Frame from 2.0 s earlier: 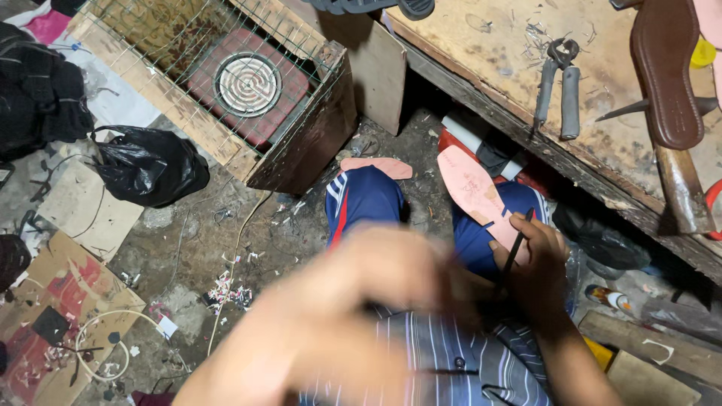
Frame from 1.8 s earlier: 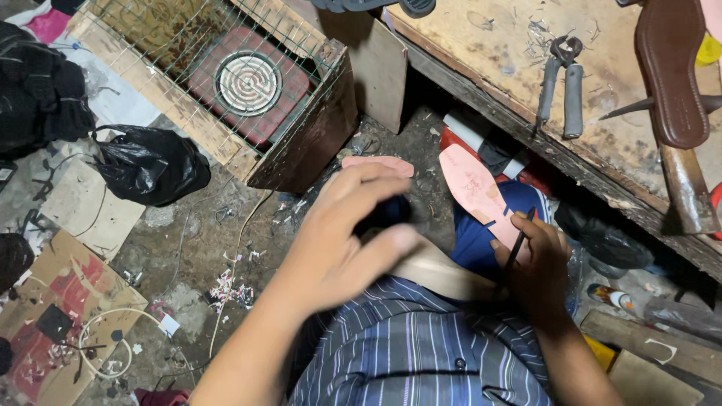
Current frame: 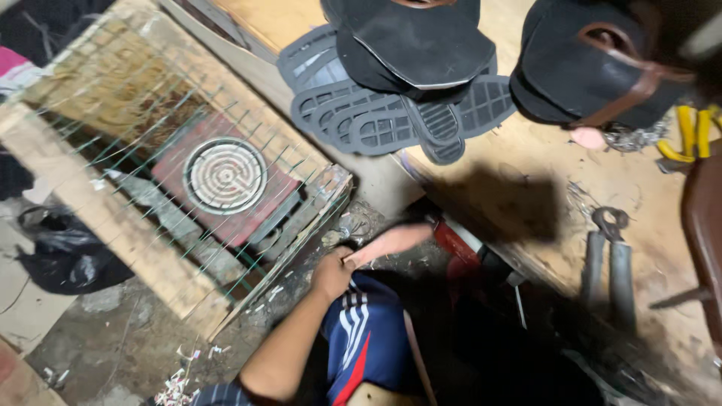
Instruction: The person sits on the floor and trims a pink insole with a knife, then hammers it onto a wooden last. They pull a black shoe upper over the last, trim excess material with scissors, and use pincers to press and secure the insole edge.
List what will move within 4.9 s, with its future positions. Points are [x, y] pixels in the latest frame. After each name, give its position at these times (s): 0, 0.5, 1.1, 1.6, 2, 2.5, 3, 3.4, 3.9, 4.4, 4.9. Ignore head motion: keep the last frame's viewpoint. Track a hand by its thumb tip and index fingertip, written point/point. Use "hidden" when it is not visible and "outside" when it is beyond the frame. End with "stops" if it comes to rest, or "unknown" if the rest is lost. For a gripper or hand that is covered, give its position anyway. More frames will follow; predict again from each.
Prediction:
pink insole with red print and traced outline: [389, 242] [273, 332] outside outside outside outside stops
thin black pen-like tool: hidden outside outside outside outside outside outside outside outside outside [682, 396]
wooden shoe last: [384, 396] [384, 396] [384, 396] [384, 396] outside outside outside stops
brown-backed pink insole with heel hole: [706, 242] [706, 242] [706, 242] [706, 242] [706, 242] [706, 242] [686, 318] outside outside outside outside
pale pink notched insole template: hidden outside outside outside outside outside outside outside outside [721, 403] [721, 403]
left hand: [355, 261]/[354, 256] [320, 362]/[322, 341] outside outside outside outside outside outside outside outside outside
right hand: outside/[431, 389] outside outside outside outside outside outside outside outside outside outside/[720, 367]

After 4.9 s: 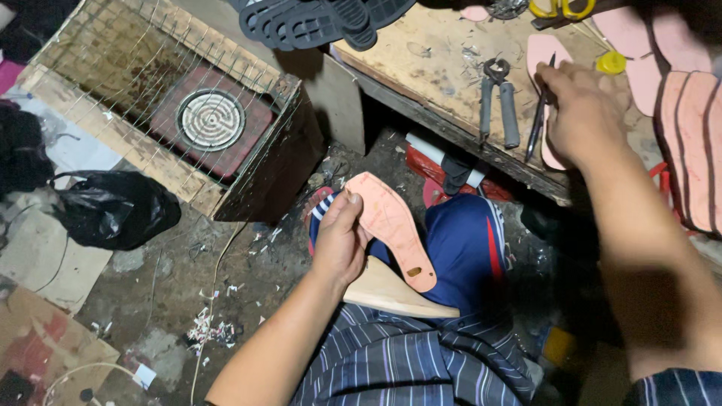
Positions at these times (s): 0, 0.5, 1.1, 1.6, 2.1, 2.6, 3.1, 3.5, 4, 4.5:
pink insole with red print and traced outline: [715, 152] [715, 152] [715, 152] [715, 152] [715, 131] [624, 195] [455, 235] [437, 236] [416, 234] [415, 241]
thin black pen-like tool: [539, 113] [520, 114] stops
wooden shoe last: [389, 294] [358, 280] [413, 255] [450, 268] [444, 261] [429, 241] [400, 235] [402, 240] [391, 245] [395, 252]
brown-backed pink insole with heel hole: [391, 229] [296, 191] [351, 232] [469, 223] [581, 108] stops
left hand: [354, 198]/[366, 184] [230, 179]/[237, 161] [359, 197]/[364, 181] [430, 254]/[408, 208] [401, 285]/[410, 243] [390, 259]/[380, 214] [382, 256]/[379, 214] [384, 252]/[379, 206] [373, 255]/[374, 208] [370, 240]/[372, 220]
right hand: [559, 104]/[544, 73] [407, 314]/[395, 272] [459, 257]/[460, 249] [523, 209]/[519, 195] [687, 162]/outside [592, 239]/[564, 226] [418, 270]/[419, 254] [427, 249]/[422, 213] [410, 254]/[400, 217] [404, 264]/[394, 227]

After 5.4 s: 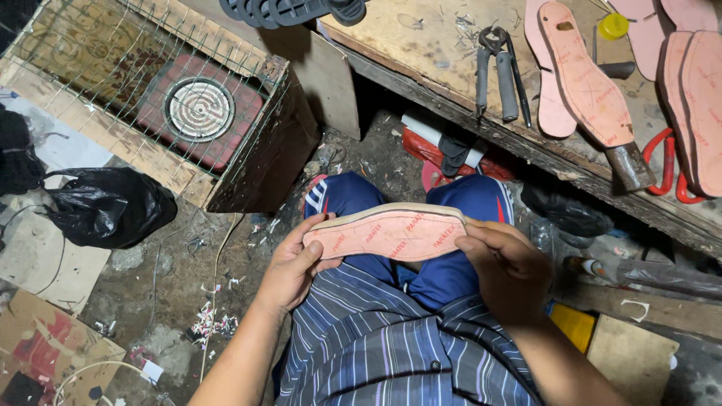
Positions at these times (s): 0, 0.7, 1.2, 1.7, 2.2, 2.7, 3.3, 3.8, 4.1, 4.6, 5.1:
pink insole with red print and traced outline: [387, 236] [391, 228] [406, 213] [405, 210] [408, 214] [413, 224] [412, 221] [413, 220] [411, 219] [407, 234] [417, 241]
wooden shoe last: [389, 212] [391, 207] [410, 231] [401, 227] [405, 232] [417, 245] [419, 244] [418, 244] [416, 242] hidden hidden
grey-handled pincers: [494, 72] [494, 72] [494, 72] [494, 72] [494, 72] [496, 56] [541, 27] [515, 63] stops
left hand: [318, 242]/[325, 216] [326, 234]/[332, 211] [367, 210]/[366, 195] [374, 235]/[370, 191] [371, 242]/[371, 198] [370, 250]/[370, 206] [371, 250]/[372, 208] [373, 250]/[372, 206] [369, 248]/[371, 204] [374, 255]/[372, 210] [374, 258]/[374, 209]
right hand: [467, 241]/[469, 230] [478, 232]/[483, 223] [445, 226]/[445, 183] [411, 224]/[411, 190] [410, 231]/[410, 195] [492, 94]/[502, 56] [528, 60]/[536, 49] [481, 50]/[491, 53] [503, 33]/[505, 33] [370, 229]/[364, 217] [362, 231]/[361, 228]

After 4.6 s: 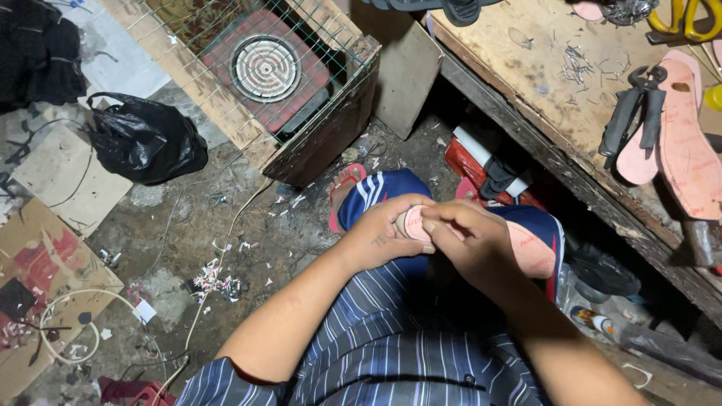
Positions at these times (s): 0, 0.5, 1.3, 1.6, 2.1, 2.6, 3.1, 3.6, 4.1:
pink insole with red print and traced outline: [485, 239] [495, 246] [493, 252] [481, 247] [486, 248] [488, 245] [492, 247] stops
wooden-handled hammer: [703, 239] [703, 239] [703, 239] [701, 214] [698, 184] [692, 215] [473, 263] [461, 252] [500, 284]
left hand: [427, 251]/[434, 208] [427, 253]/[436, 207] [428, 255]/[437, 213] [428, 257]/[436, 212] [430, 257]/[439, 212] stops
right hand: [433, 226]/[429, 213] [424, 225]/[424, 222] [417, 240]/[416, 227] [619, 192]/[687, 165] [676, 208]/[719, 199] [627, 259]/[607, 259] [465, 295]/[474, 258] [468, 295]/[475, 275] [473, 307]/[480, 281]

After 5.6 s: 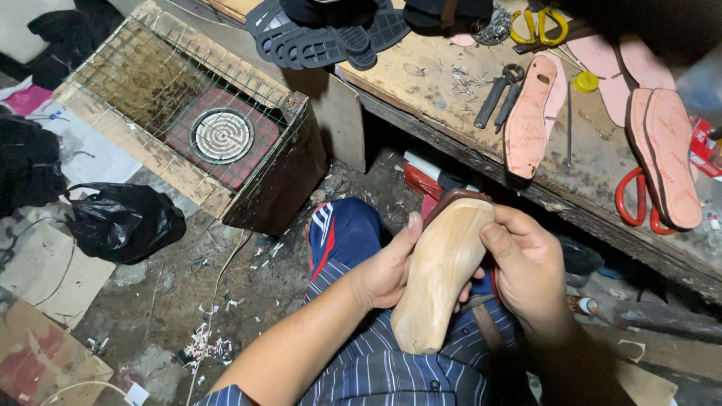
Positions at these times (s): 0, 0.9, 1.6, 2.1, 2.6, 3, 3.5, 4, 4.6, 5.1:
pink insole with red print and traced outline: [453, 198] [432, 225] [436, 214] [440, 215] [429, 216] [421, 237] [405, 244] [378, 220] [389, 191] [432, 217]
wooden shoe last: [442, 274] [419, 239] [427, 237] [432, 239] [425, 241] [400, 254] [451, 271] [418, 281] [411, 262] [413, 303]
wooden-handled hammer: [487, 327] hidden [542, 310] [526, 295] [543, 298] [471, 344] stops
left hand: [409, 212]/[476, 244] [436, 284]/[421, 200] [424, 208]/[418, 170] [427, 212]/[419, 173] [410, 210]/[405, 176] [385, 211]/[394, 178] [379, 191]/[428, 171] [399, 269]/[414, 208] [409, 227]/[409, 198] [426, 260]/[414, 219]
right hand: [491, 229]/[470, 211] [425, 256]/[435, 230] [522, 335]/[535, 306] [517, 313]/[529, 279] [538, 337]/[537, 321] [510, 332]/[490, 325] [472, 309]/[501, 265] [434, 345]/[459, 299] [422, 346]/[439, 284] [475, 243]/[476, 222]

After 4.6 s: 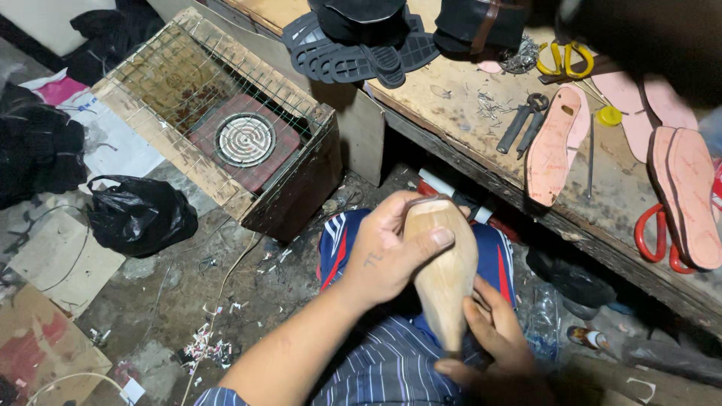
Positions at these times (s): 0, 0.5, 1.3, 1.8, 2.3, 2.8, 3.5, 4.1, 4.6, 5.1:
pink insole with red print and traced outline: [426, 201] [468, 228] [478, 241] [430, 250] [421, 251] stops
wooden shoe last: [443, 271] [445, 310] [451, 314] [439, 276] [435, 276] [441, 283] stops
grey-handled pincers: [523, 123] [523, 123] [523, 123] [523, 123] [523, 123] [525, 115] [520, 124] [537, 110] hidden hidden
left hand: [449, 235]/[448, 208] [463, 268]/[453, 229] [471, 279]/[459, 213] [428, 283]/[441, 230] [450, 290]/[463, 261] [453, 286]/[462, 256] [449, 279]/[463, 251] [450, 280]/[464, 252] [447, 279]/[460, 250] [452, 285]/[463, 254]
right hand: [445, 356]/[467, 294] [507, 257]/[509, 237] [506, 271]/[500, 242] [492, 295]/[492, 270] [475, 292]/[478, 273] [503, 142]/[510, 130] [503, 122]/[505, 124] [484, 127]/[487, 127] [517, 109]/[524, 106] [502, 135]/[503, 127]

